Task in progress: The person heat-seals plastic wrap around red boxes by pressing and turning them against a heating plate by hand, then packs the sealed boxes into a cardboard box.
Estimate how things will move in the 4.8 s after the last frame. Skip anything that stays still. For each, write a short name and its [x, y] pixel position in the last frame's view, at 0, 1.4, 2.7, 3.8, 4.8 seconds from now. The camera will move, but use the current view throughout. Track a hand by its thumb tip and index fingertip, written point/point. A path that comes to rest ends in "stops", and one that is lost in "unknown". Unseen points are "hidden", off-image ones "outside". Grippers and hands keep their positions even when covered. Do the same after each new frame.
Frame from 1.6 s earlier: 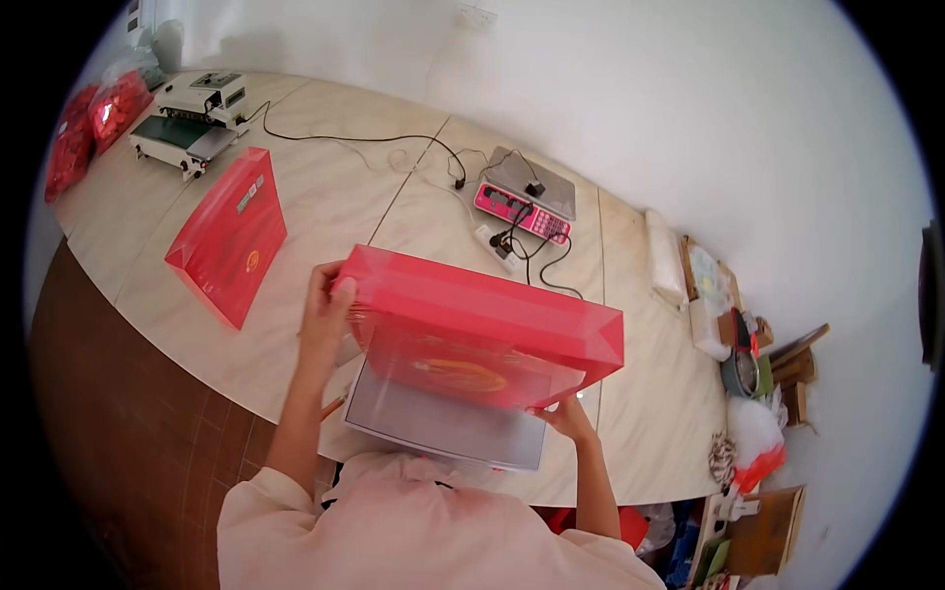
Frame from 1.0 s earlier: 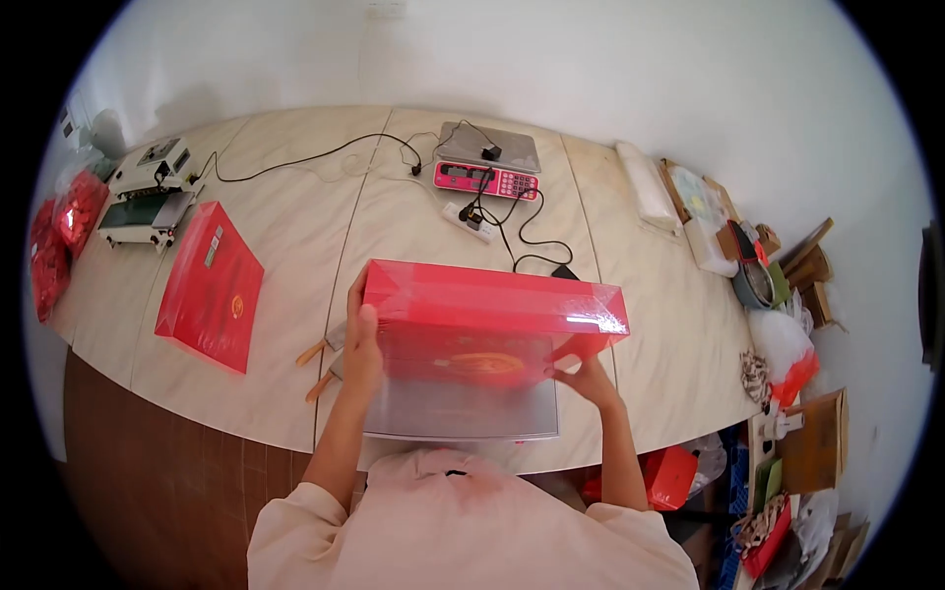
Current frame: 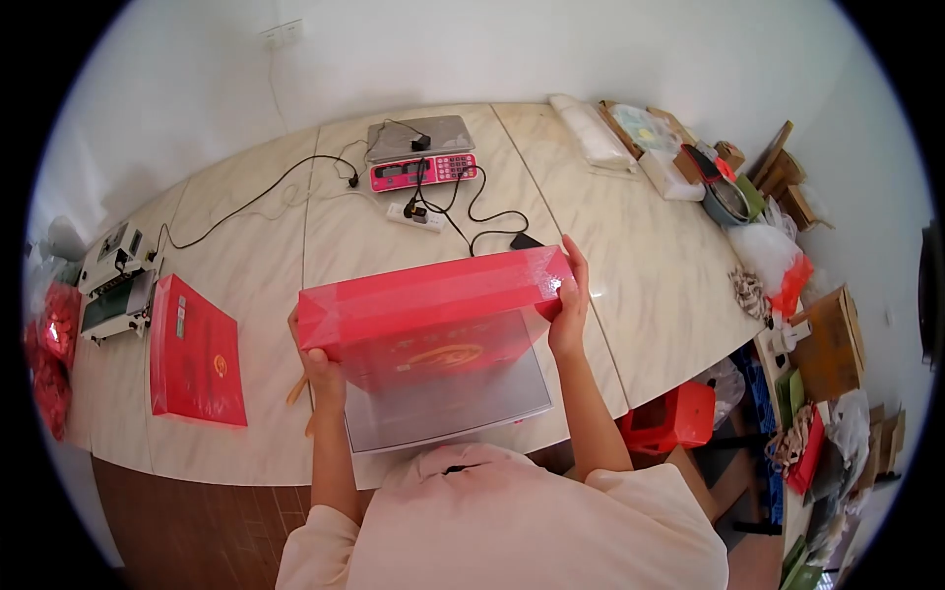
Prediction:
plastic-wrapped red gift box: [436, 317] [433, 316] [435, 315] [426, 288] [420, 344]
left hand: [311, 352]/[310, 302] [313, 355]/[309, 303] [354, 360]/[341, 341] [332, 350]/[366, 343] [292, 337]/[319, 326]
right hand: [568, 277]/[566, 239] [568, 278]/[568, 240] [564, 293]/[551, 261] [511, 136]/[477, 147] [553, 377]/[541, 351]

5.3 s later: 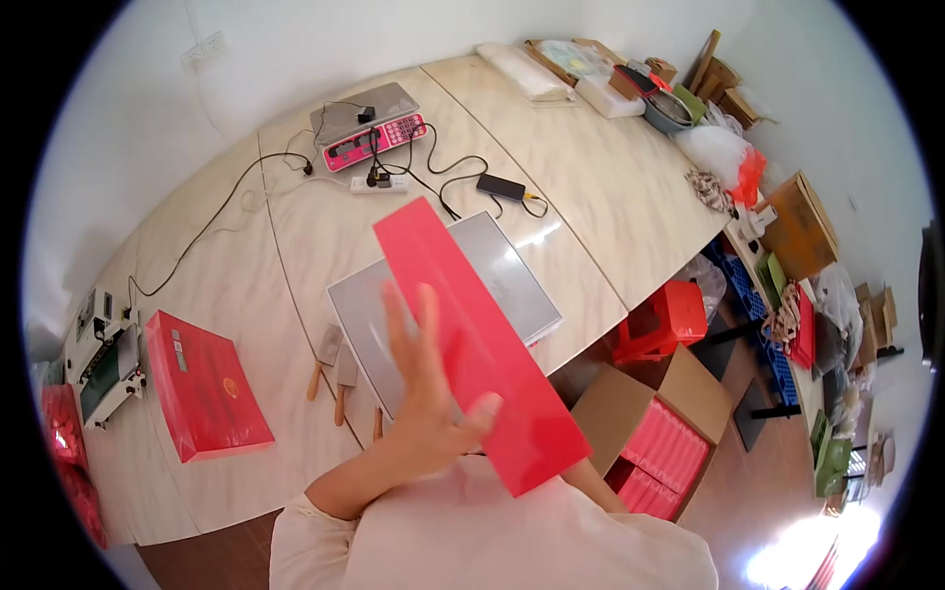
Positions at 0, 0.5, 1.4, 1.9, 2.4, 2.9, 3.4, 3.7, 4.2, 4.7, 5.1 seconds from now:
plastic-wrapped red gift box: [478, 347] [549, 396] [524, 298] [501, 351] [593, 333] [587, 353] [535, 350] [492, 361] [494, 358] [517, 363] [523, 344]
left hand: [499, 405]/[421, 291] [565, 402]/[585, 351] [522, 247]/[546, 219] [490, 321]/[481, 253] [480, 409]/[462, 344] [484, 359]/[448, 280] [337, 327]/[374, 293] [336, 310]/[375, 291] [323, 297]/[357, 281] [396, 278]/[417, 275] [413, 251]/[442, 246]
right hand: [533, 392]/[510, 396] [531, 391]/[509, 391] [529, 350]/[506, 349] [548, 388]/[525, 389] [682, 394]/[659, 342] [701, 386]/[687, 360] [646, 462]/[681, 390] [573, 502]/[603, 423] [628, 383]/[635, 313] [663, 373]/[641, 348] [660, 381]/[641, 362]

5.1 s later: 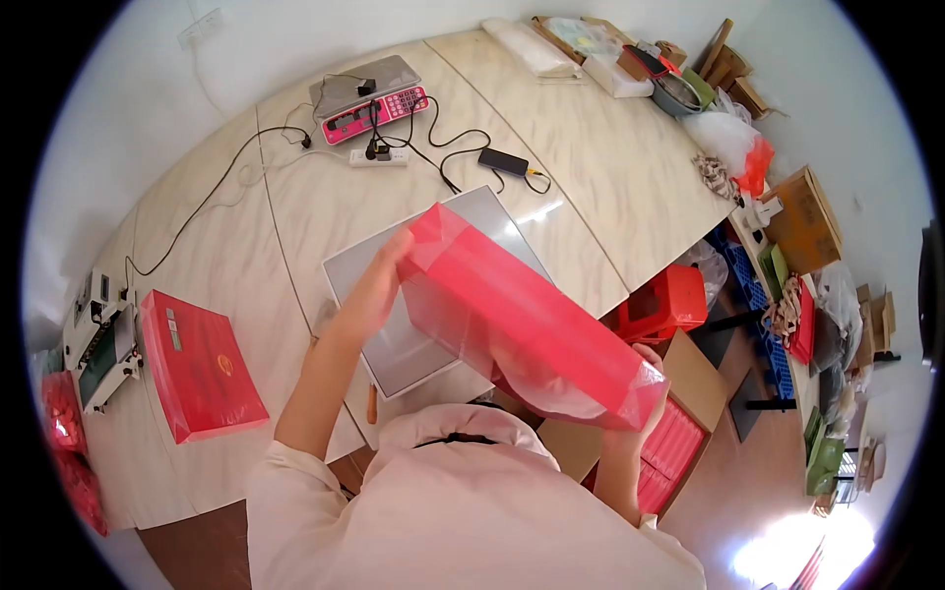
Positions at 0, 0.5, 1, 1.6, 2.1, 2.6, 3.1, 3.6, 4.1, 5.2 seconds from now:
plastic-wrapped red gift box: [520, 322] [482, 286] [523, 321] [483, 336] [506, 308] [541, 347] [494, 259] [439, 246] [430, 269] [462, 279]
left hand: [407, 222]/[438, 218] [370, 207]/[397, 207] [401, 227]/[421, 226] [350, 247]/[383, 213] [357, 283]/[396, 270] [422, 263]/[455, 266] [392, 212]/[415, 211] [357, 293]/[346, 277] [375, 313]/[349, 303] [405, 328]/[382, 312]
right hand: [659, 366]/[640, 345] [627, 350]/[599, 340] [639, 373]/[622, 364] [587, 376]/[557, 375] [605, 358]/[616, 319] [562, 447]/[576, 428] [527, 347]/[540, 333] [514, 187]/[509, 182] [482, 220]/[478, 203] [542, 247]/[533, 234]

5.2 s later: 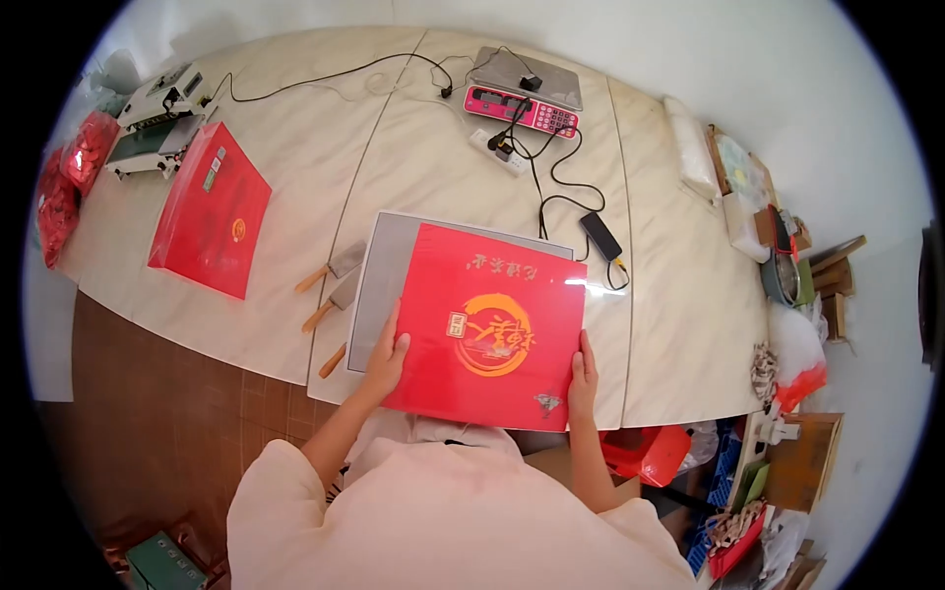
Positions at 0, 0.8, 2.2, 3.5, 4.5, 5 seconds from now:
plastic-wrapped red gift box: [489, 326] [443, 312] [461, 274] [460, 322] [453, 352] [507, 246]
left hand: [407, 332]/[398, 301] [353, 320]/[350, 296] [375, 268]/[372, 248] [375, 325]/[368, 296] [363, 334]/[361, 310] [295, 270]/[333, 234]
right hand: [580, 350]/[581, 330] [538, 334]/[542, 314] [562, 282]/[563, 266] [549, 343]/[557, 321] [538, 369]/[546, 348] [662, 359]/[635, 321]

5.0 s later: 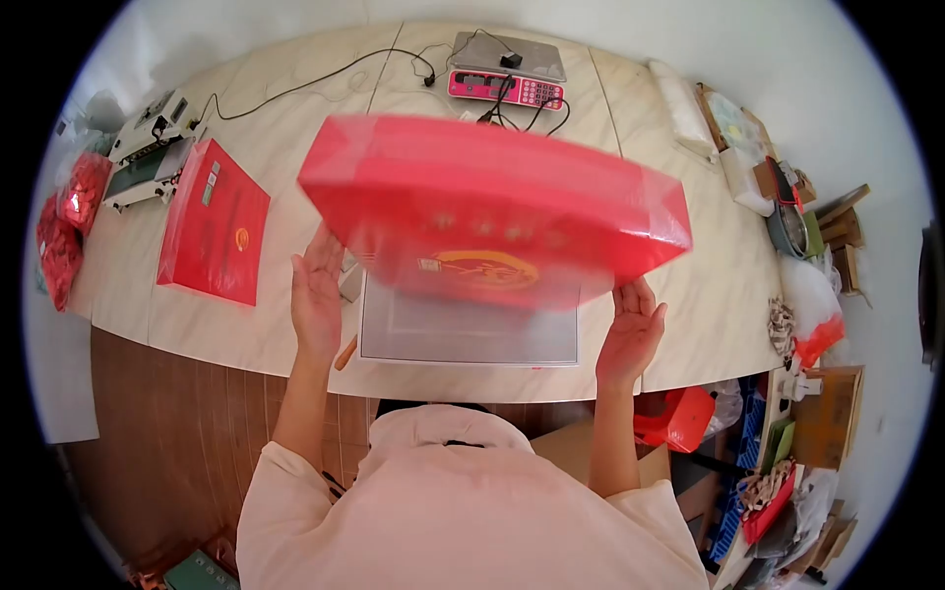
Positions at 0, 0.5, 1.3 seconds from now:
plastic-wrapped red gift box: [490, 206] [481, 296] [510, 303]
left hand: [291, 256]/[326, 219] [328, 329]/[367, 310] [435, 294]/[415, 268]
right hand: [666, 308]/[634, 272] [621, 346]/[593, 327] [606, 321]/[608, 310]

